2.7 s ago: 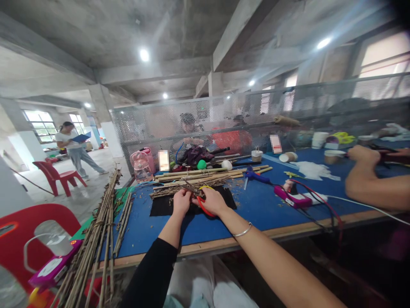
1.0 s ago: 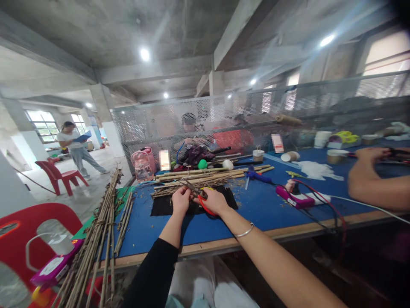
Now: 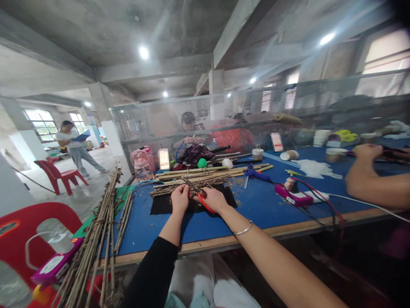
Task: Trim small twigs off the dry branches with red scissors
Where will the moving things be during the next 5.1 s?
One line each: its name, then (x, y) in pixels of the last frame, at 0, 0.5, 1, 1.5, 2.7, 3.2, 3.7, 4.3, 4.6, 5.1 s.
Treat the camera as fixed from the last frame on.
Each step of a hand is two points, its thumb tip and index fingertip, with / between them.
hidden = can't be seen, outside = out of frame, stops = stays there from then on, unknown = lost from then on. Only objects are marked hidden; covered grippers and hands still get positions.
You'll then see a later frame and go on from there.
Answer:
red-handled scissors: (199, 195) (198, 196) (198, 196) (210, 179) (213, 180) (200, 186) (202, 187) (204, 184) (203, 190) (201, 193)
right hand: (195, 198)/(203, 197) (194, 200)/(201, 195) (195, 200)/(203, 197) (209, 186)/(212, 184) (210, 187)/(210, 185) (199, 196)/(198, 193) (199, 197)/(198, 193) (199, 183)/(202, 187) (200, 191)/(204, 190) (197, 196)/(202, 190)

